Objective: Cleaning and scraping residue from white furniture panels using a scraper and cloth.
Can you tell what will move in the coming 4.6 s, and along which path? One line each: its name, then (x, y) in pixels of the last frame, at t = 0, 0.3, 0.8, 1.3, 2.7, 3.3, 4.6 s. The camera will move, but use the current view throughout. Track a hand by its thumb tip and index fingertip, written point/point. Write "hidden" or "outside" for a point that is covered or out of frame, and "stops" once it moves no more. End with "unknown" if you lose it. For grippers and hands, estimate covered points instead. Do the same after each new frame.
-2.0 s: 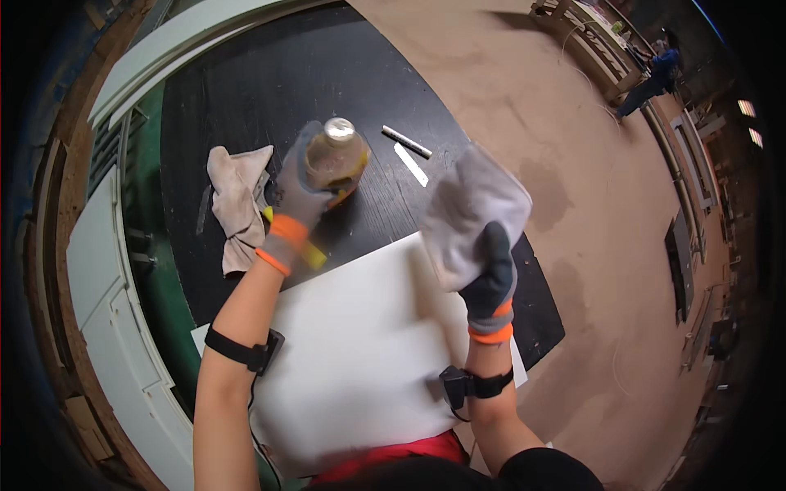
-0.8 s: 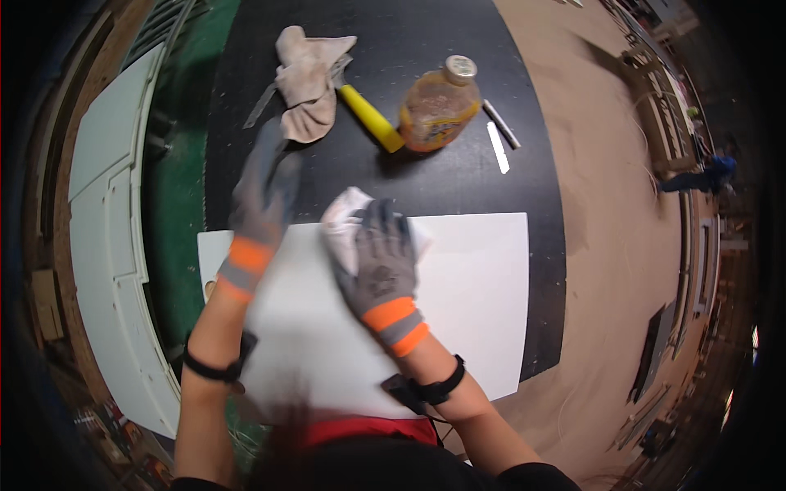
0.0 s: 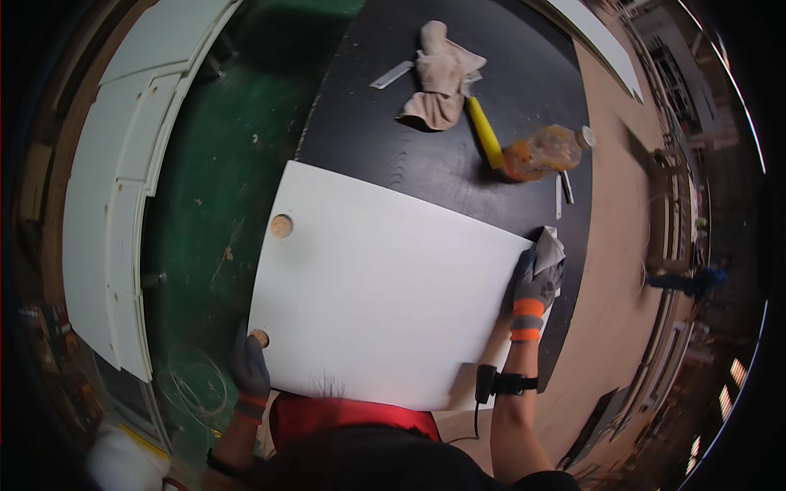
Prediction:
white cloth: (547, 250) (313, 200) (271, 188) (252, 342) (298, 408) (271, 399) (273, 401)
white furniture panel with hinge holes: (387, 295) (386, 293) (395, 291) (399, 273) (377, 303) stops
left hand: (249, 340)/(245, 324) (253, 344)/(248, 326) (257, 347)/(250, 329) (228, 344)/(229, 323) (188, 319)/(199, 295) (195, 329)/(206, 312) (217, 376)/(223, 363)
right hand: (524, 252)/(545, 248) (321, 233)/(333, 183) (280, 225)/(277, 172) (266, 367)/(247, 324) (320, 423)/(285, 399) (297, 421)/(264, 391) (302, 423)/(268, 393)

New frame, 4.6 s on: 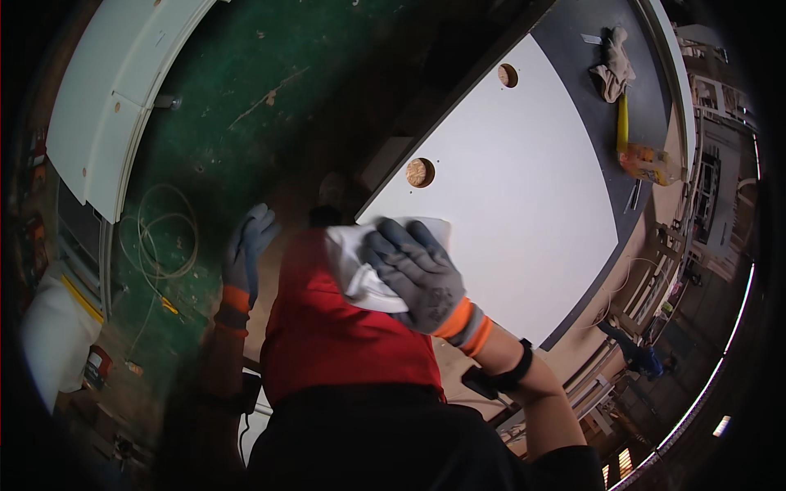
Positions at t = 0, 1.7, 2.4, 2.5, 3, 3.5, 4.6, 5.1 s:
white cloth: (366, 266) (477, 254) (543, 291) (568, 260) (572, 256) (547, 147) (568, 186) (628, 268)
white furniture panel with hinge holes: (510, 196) (497, 193) (479, 184) (475, 183) (468, 181) (456, 188) (450, 180) (517, 194)
left hand: (252, 218)/(262, 204) (378, 79)/(364, 83) (438, 31)/(429, 26) (425, 30)/(411, 25) (438, 35)/(405, 30) (396, 23)/(381, 32) (460, 5)/(427, 20) outside
right hand: (390, 306)/(372, 252) (474, 265)/(502, 256) (520, 302)/(554, 287) (549, 270)/(578, 258) (552, 273)/(579, 261) (529, 145)/(550, 135) (548, 207)/(574, 190) (628, 290)/(620, 266)

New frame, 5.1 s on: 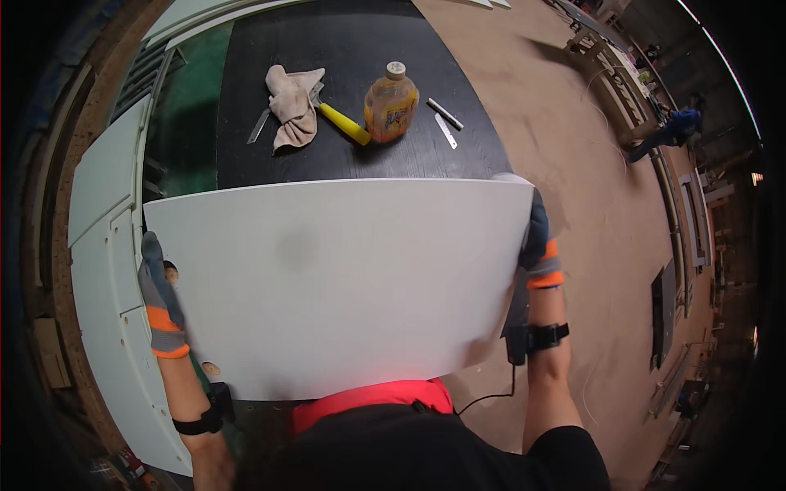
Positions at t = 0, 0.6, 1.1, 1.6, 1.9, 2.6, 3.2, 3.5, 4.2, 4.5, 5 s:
white cloth: (512, 180) (609, 210) (539, 284) (587, 314) (521, 217) (386, 75) stops
beige rag: (293, 106) (293, 106) (293, 106) (293, 106) (293, 106) (292, 92) (253, 139) (278, 261) (455, 439) (396, 223) (372, 210)
yellow-handled scraper: (339, 119) (339, 119) (339, 119) (339, 119) (339, 119) (339, 119) (315, 124) (451, 241) (538, 402) (489, 373) (487, 370)
white furniture panel with hinge holes: (338, 288) (373, 279) (367, 304) (372, 283) stops
left hand: (151, 239)/(169, 264) (107, 307)/(132, 290) (179, 349)/(205, 350) (178, 341)/(171, 319) (200, 253)/(188, 219) (298, 110)/(288, 98) (220, 173)/(212, 162) (223, 299)/(214, 279) (449, 421)/(473, 417) (387, 232)/(389, 204) (363, 211)/(367, 183)
right hand: (538, 193)/(508, 187) (627, 240)/(622, 218) (561, 307)/(551, 288) (605, 331)/(599, 305) (561, 216)/(535, 198) (383, 112)/(378, 46) (326, 138)/(317, 124) (451, 271)/(460, 239) (546, 396)/(557, 383) (482, 397)/(499, 372) (481, 391)/(494, 367)

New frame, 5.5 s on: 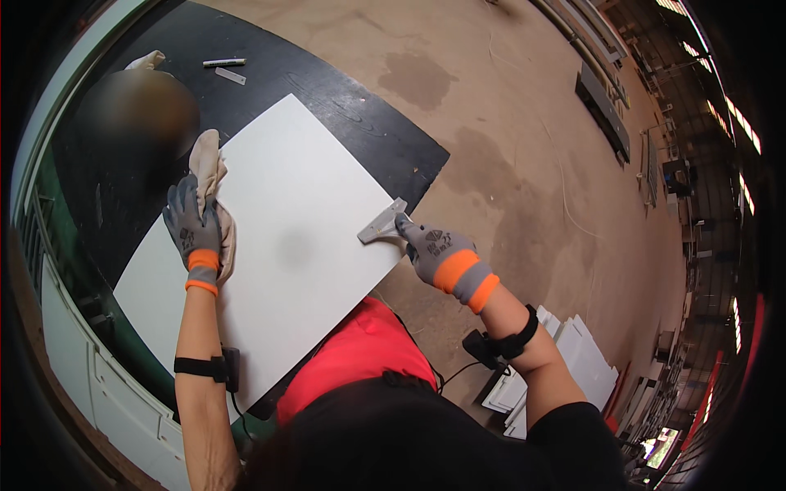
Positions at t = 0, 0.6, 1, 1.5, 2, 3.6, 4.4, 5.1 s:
beige rag: (211, 190) (211, 185) (211, 185) (212, 184) (211, 174) (329, 227) (257, 281) (258, 418)
yellow-handled scraper: (400, 228) (391, 216) (351, 168) (303, 111) (318, 104) (247, 153) (137, 262) (253, 181)
left hand: (204, 202)/(192, 178) (200, 191)/(189, 167) (203, 194)/(190, 170) (207, 197)/(191, 174) (206, 195)/(193, 173) (351, 247)/(334, 209) (244, 234)/(221, 209) (223, 412)/(225, 410)
right hand: (417, 254)/(407, 224) (412, 233)/(393, 210) (373, 180)/(357, 165) (329, 115)/(314, 112) (332, 111)/(321, 107) (257, 149)/(253, 152) (140, 254)/(139, 267) (274, 191)/(250, 191)

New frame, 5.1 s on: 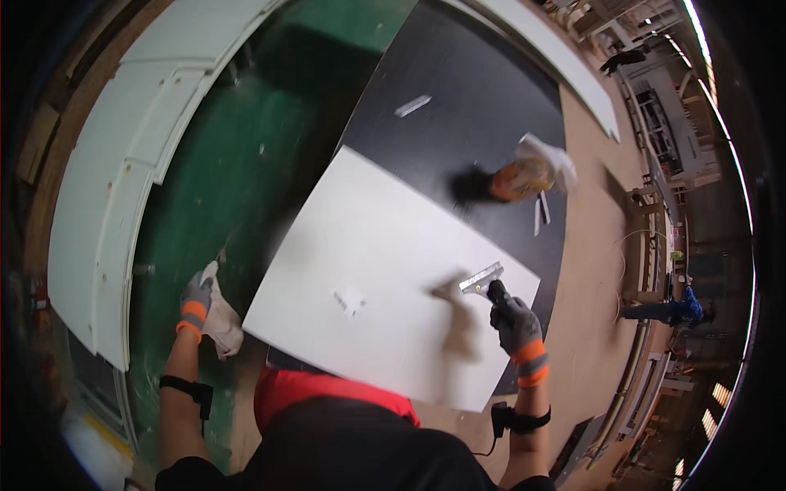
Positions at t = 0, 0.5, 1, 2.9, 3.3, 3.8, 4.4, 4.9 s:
beige rag: (220, 317) (208, 318) (210, 310) (173, 282) (170, 280) (205, 367) (215, 401) (191, 344)
yellow-handled scraper: (495, 291) (295, 337) (282, 341) (519, 439) (505, 395) (452, 377) (315, 322) (344, 350)
left hand: (209, 274)/(207, 272) (192, 291)/(190, 280) (194, 283)/(191, 270) (197, 263)/(197, 259) (166, 275)/(160, 242) (179, 363)/(159, 342) (178, 392)/(165, 375) (161, 322)/(157, 305)
right hand: (496, 312)/(489, 292) (314, 368)/(294, 333) (288, 366)/(287, 331) (521, 427)/(522, 426) (516, 405)/(504, 393) (470, 383)/(447, 374) (330, 331)/(323, 321) (372, 370)/(346, 345)

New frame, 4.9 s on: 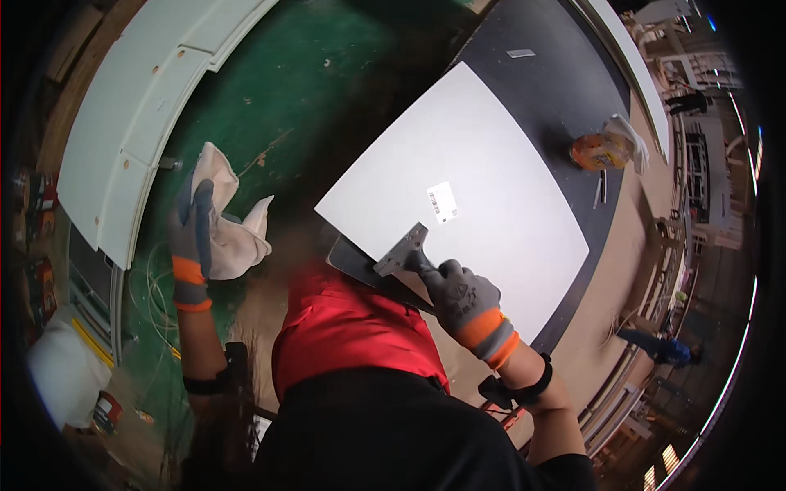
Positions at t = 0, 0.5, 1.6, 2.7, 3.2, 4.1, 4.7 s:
beige rag: (232, 223) (246, 253) (286, 264) (376, 179) (345, 90) (492, 62) (593, 72)
yellow-handled scraper: (415, 260) (368, 215) (354, 234) (458, 162) (472, 164) (603, 159) (651, 120)
left hand: (204, 188)/(201, 173) (267, 224)/(260, 186) (325, 230)/(327, 229) (366, 183)/(384, 147) (428, 60)/(426, 48) (500, 11)/(501, 10) (576, 101)/(586, 59)
right hand: (439, 289)/(419, 255) (377, 255)/(373, 208) (356, 271)/(360, 228) (448, 199)/(471, 168) (493, 228)/(510, 199) (595, 156)/(598, 157) (660, 154)/(682, 142)

